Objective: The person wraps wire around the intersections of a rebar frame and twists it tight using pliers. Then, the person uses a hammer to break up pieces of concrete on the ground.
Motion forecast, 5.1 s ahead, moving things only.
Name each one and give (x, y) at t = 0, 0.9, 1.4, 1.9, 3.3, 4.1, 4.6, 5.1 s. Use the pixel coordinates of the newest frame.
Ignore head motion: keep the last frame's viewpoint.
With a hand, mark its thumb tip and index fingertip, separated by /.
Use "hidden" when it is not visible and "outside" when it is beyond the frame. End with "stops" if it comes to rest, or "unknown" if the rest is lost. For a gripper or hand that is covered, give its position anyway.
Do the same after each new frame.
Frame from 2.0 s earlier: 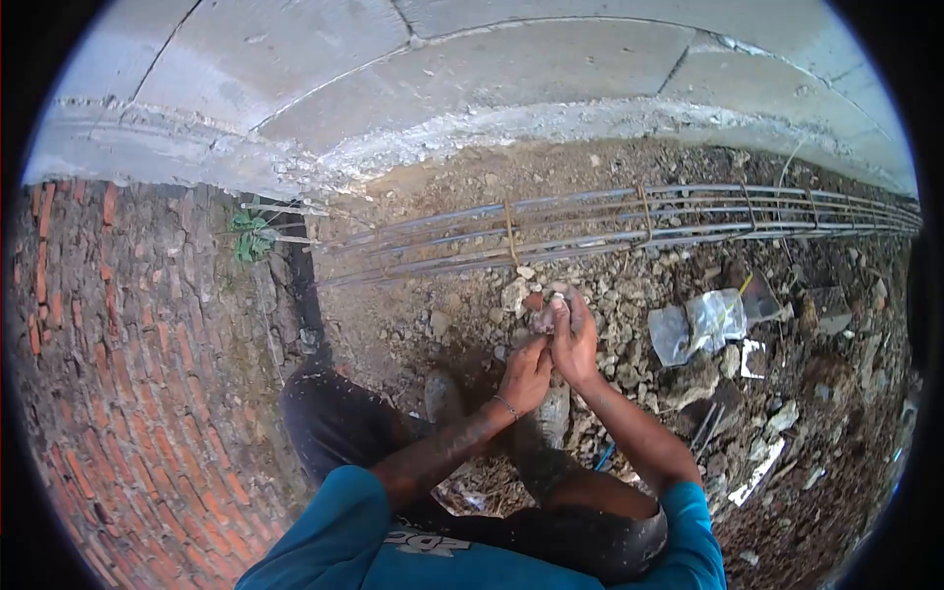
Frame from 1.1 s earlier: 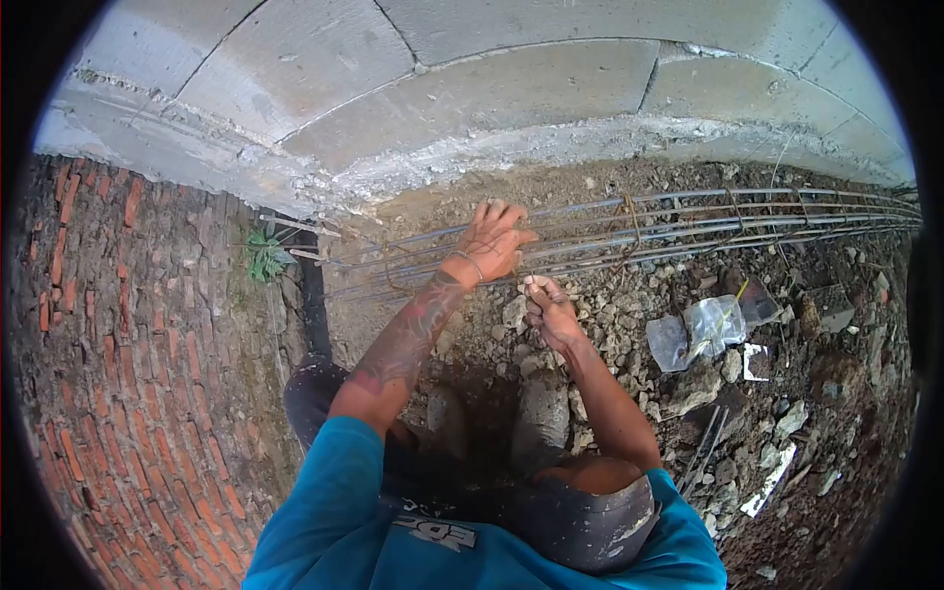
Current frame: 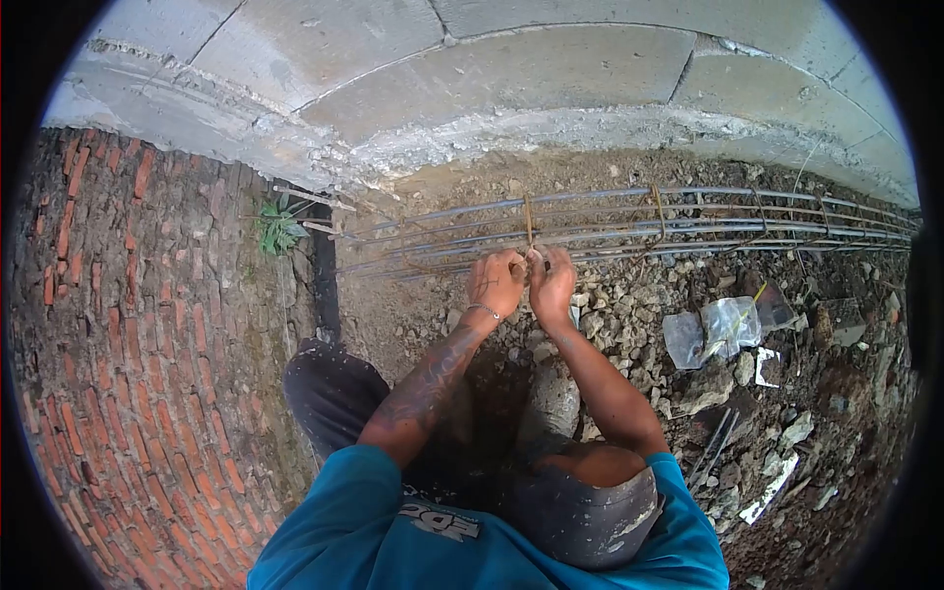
thin piece of tie wire: (529, 255) (531, 248) (533, 246) (531, 246) (529, 234) (534, 258) stops
left hand: (521, 266)/(519, 266) (522, 248)/(517, 238) (529, 249)/(524, 244) (522, 258)/(520, 253) (530, 233)/(528, 235) (525, 268)/(530, 250) (521, 266)/(528, 252) (524, 250)/(527, 248)
right hand: (536, 254)/(538, 249) (538, 260)/(540, 248) (541, 257)/(539, 248) (537, 250)/(534, 251) (534, 237)/(534, 248) (542, 276)/(538, 268) (582, 255)/(578, 245) (538, 256)/(531, 258)

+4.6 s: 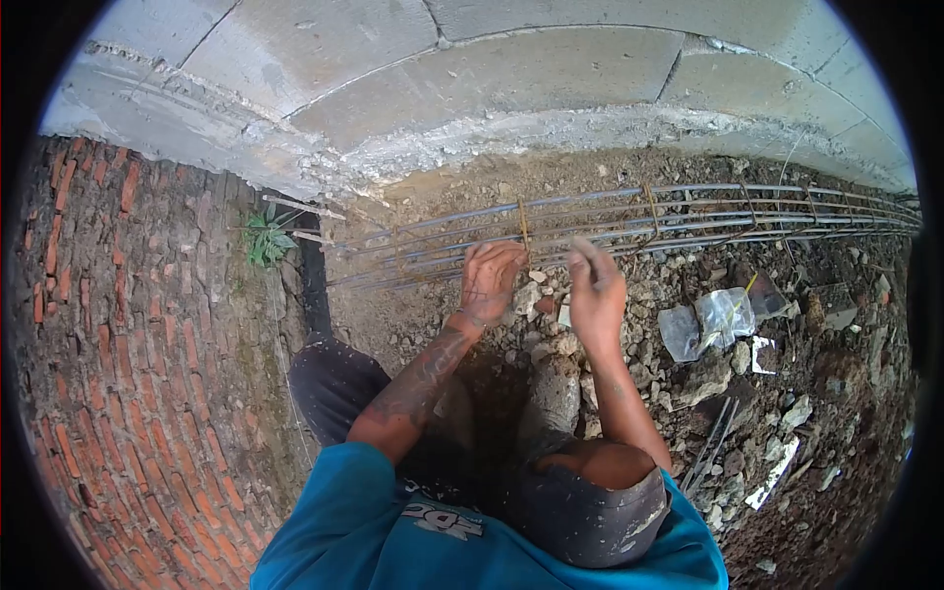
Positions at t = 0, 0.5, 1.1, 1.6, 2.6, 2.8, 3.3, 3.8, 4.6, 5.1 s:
long metal pliers: (714, 438) (714, 438) (714, 438) (714, 438) (526, 375) (525, 344) (528, 323) (529, 326) (541, 318) (563, 315)
left hand: (518, 267)/(524, 253) (521, 252)/(523, 250) (505, 300)/(516, 277) (537, 280)/(542, 271) (557, 330)/(554, 342) (547, 318)/(534, 310) (557, 311)/(522, 295) (550, 305)/(531, 294) (543, 269)/(554, 290) (574, 282)/(574, 301)
right hand: (581, 253)/(576, 244) (534, 257)/(527, 260) (525, 269)/(533, 255) (680, 381)/(710, 378) (522, 414)/(507, 406) (547, 374)/(562, 348) (542, 344)/(542, 349) (526, 344)/(530, 334) (527, 356)/(527, 365) (571, 348)/(587, 337)

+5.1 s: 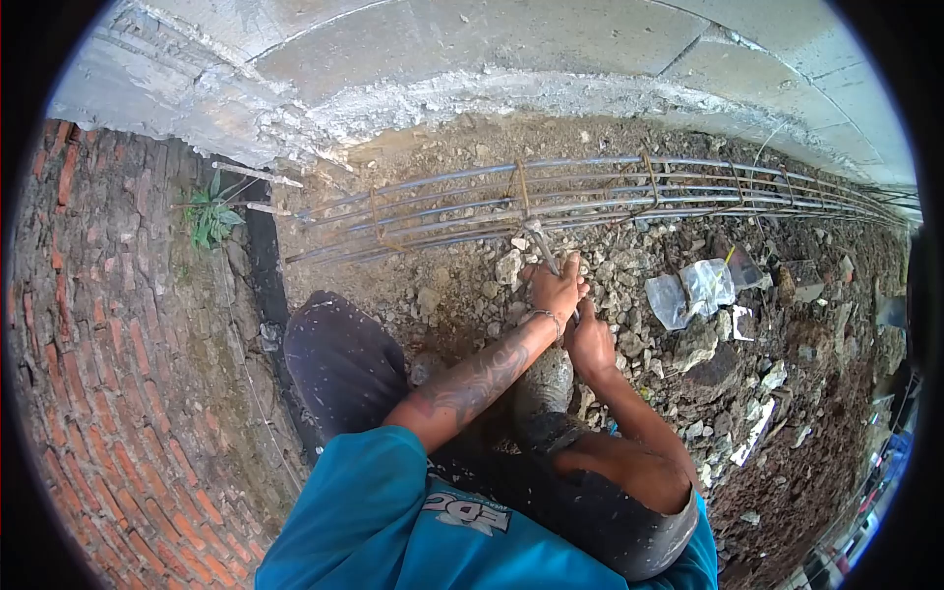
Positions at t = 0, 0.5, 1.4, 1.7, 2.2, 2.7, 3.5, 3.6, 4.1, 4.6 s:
left hand: (576, 251)/(574, 271) (578, 254)/(573, 268) (561, 246)/(563, 275) (586, 254)/(565, 272) (589, 271)/(580, 285) (571, 249)/(573, 269) (575, 245)/(574, 265) (572, 247)/(570, 269) (578, 249)/(565, 271) (560, 234)/(563, 269)
right hand: (569, 319)/(583, 308) (572, 315)/(584, 302) (560, 340)/(568, 352) (565, 345)/(580, 339) (567, 353)/(588, 346) (575, 341)/(601, 324) (570, 343)/(597, 327) (565, 341)/(588, 330) (573, 338)/(595, 329) (567, 343)/(580, 345)

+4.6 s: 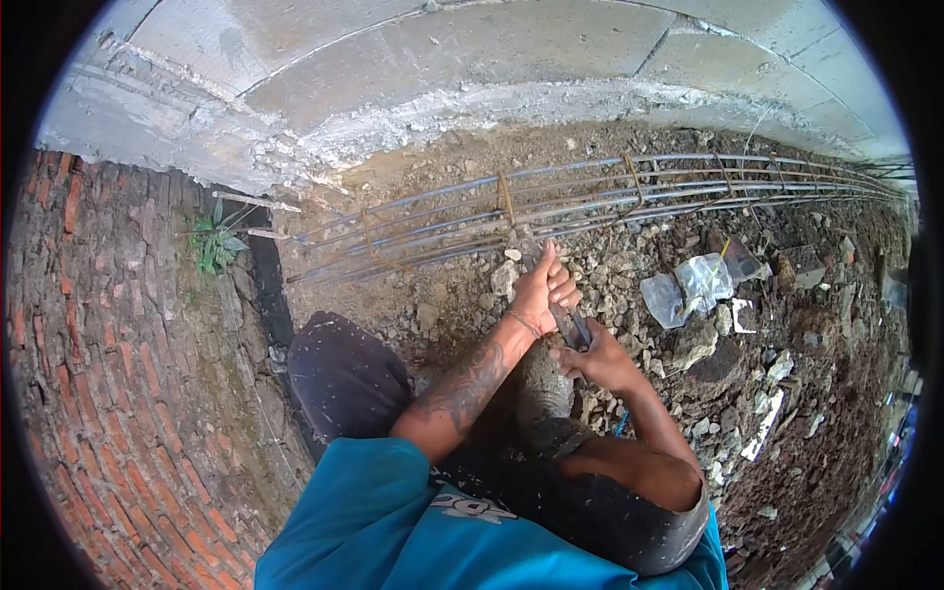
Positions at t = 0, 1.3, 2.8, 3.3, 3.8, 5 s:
long metal pliers: (553, 294) (556, 299) (549, 291) (549, 292) (548, 296) (622, 347)
thin piece of tie wire: (515, 226) (514, 226) (516, 224) (518, 226) (514, 226) (524, 248)
left hand: (544, 241)/(550, 275) (571, 260)/(567, 269) (570, 267)/(541, 278) (561, 264)/(546, 277) (549, 253)/(557, 280) (607, 319)/(607, 300)
right hand: (557, 347)/(572, 349) (561, 339)/(563, 351) (563, 338)/(564, 316) (562, 337)/(557, 327) (561, 344)/(580, 333) (609, 394)/(601, 390)

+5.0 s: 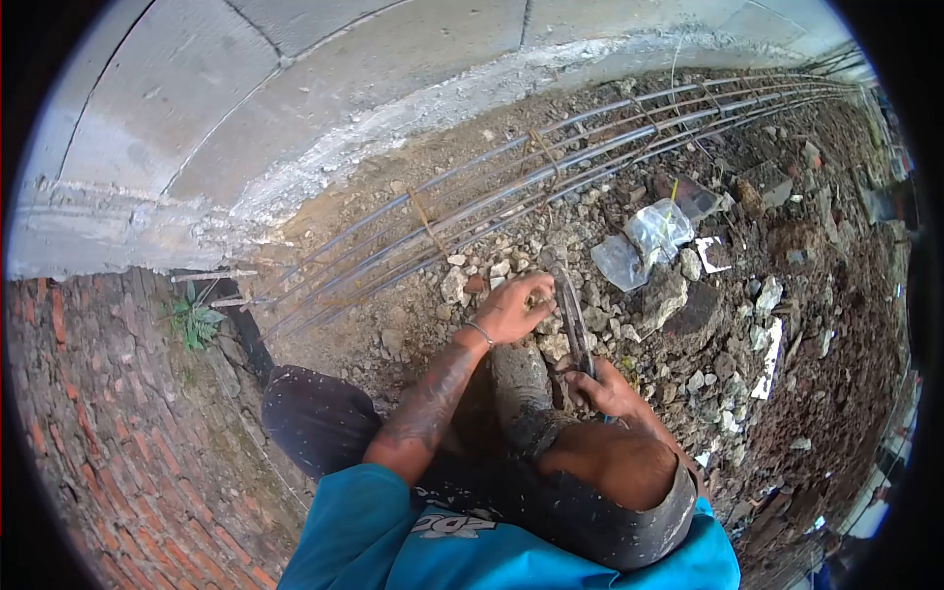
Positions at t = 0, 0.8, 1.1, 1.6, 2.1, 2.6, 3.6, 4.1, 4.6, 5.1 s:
thin piece of tie wire: hidden (545, 271) (591, 284) (612, 260) (571, 246) (557, 173) (563, 173) (552, 175) stops
left hand: (548, 301)/(545, 281) (532, 282)/(532, 289) (607, 341)/(593, 282) (617, 300)/(594, 293) (586, 282)/(567, 280) (554, 157)/(548, 144) (556, 189)/(567, 170) (543, 187)/(529, 182) (549, 170)/(550, 174) (548, 174)/(544, 169)
right hand: (571, 376)/(564, 374) (561, 265)/(557, 268) (603, 251)/(597, 249) (628, 219)/(625, 217) (583, 226)/(576, 219) (565, 182)/(558, 181) (567, 167)/(560, 181) stops

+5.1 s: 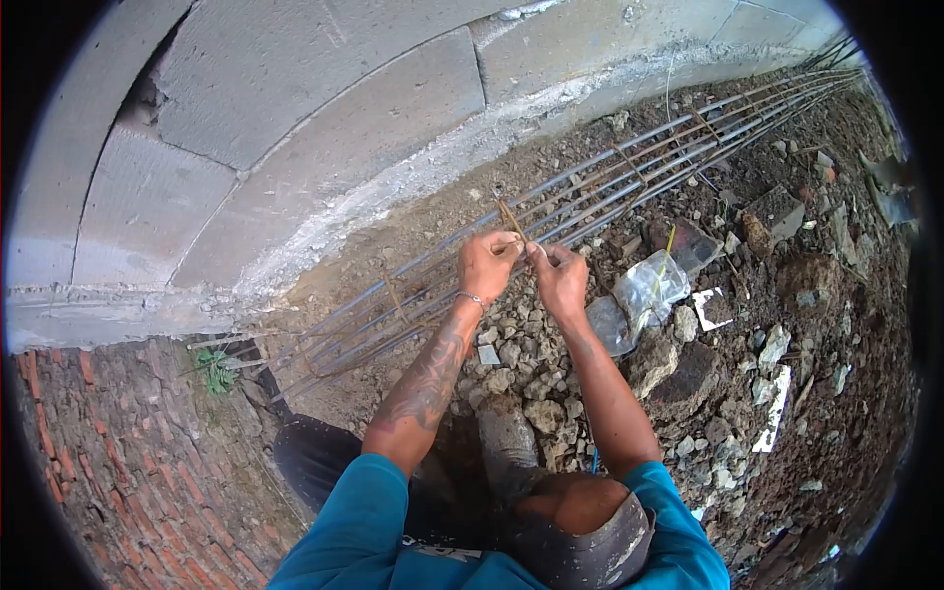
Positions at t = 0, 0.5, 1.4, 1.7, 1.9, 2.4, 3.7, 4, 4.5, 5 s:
thin piece of tie wire: (525, 245) (528, 256) (521, 236) (521, 237) (525, 238) (531, 242) (532, 256) (537, 257) (541, 259) (531, 244)
left hand: (520, 249)/(518, 242) (518, 241)/(518, 241) (518, 234)/(514, 236) (515, 240)/(511, 237) (518, 243)/(514, 237) (527, 258)/(526, 243) (535, 233)/(520, 239) (534, 238)/(525, 242) (533, 236)/(523, 237) (517, 234)/(520, 238)
right hand: (534, 246)/(534, 251) (540, 258)/(536, 258) (529, 231)/(525, 242) (535, 232)/(531, 254) (535, 231)/(536, 253) (534, 237)/(544, 261) (518, 289)/(542, 262) (528, 278)/(546, 255) (560, 272)/(583, 246) (570, 252)/(581, 240)

